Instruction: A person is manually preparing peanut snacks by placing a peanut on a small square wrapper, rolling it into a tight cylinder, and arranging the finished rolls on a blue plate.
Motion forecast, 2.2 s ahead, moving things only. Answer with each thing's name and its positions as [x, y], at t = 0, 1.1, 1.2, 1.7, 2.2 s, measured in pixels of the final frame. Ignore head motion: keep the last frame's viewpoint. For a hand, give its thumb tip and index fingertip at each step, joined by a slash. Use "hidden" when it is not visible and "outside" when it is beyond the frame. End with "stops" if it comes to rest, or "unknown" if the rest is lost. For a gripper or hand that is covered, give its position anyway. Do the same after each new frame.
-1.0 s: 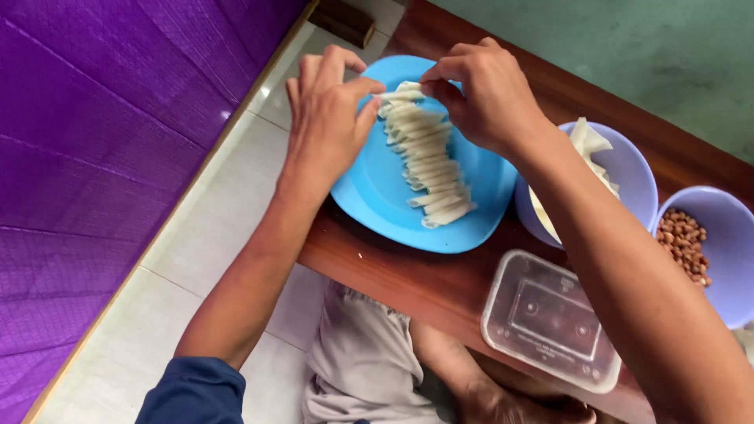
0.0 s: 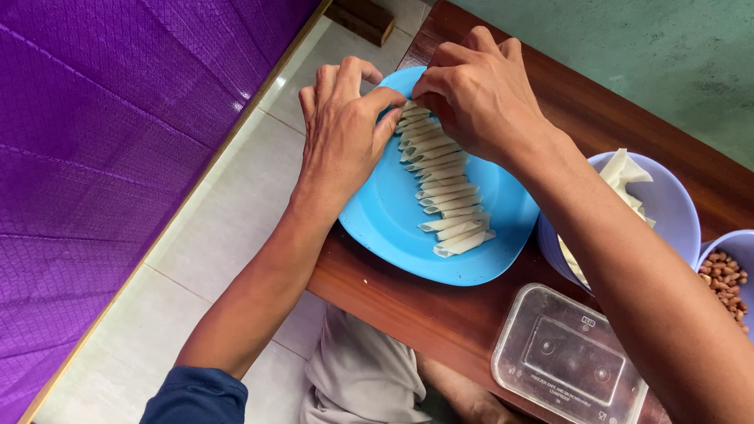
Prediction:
rolled white peanut snack: [409, 104] [462, 131] stops
thin white square wrapper: hidden [575, 241] [567, 235] [640, 232] [642, 249]
left hand: [396, 109]/[398, 102] [692, 205]/[699, 189] [699, 192]/[710, 180] [647, 214]/[673, 204] [670, 220]/[687, 194]
right hand: [437, 94]/[427, 93] [567, 264]/[578, 216] [578, 261]/[574, 218] [664, 241]/[668, 215] [663, 271]/[689, 219]

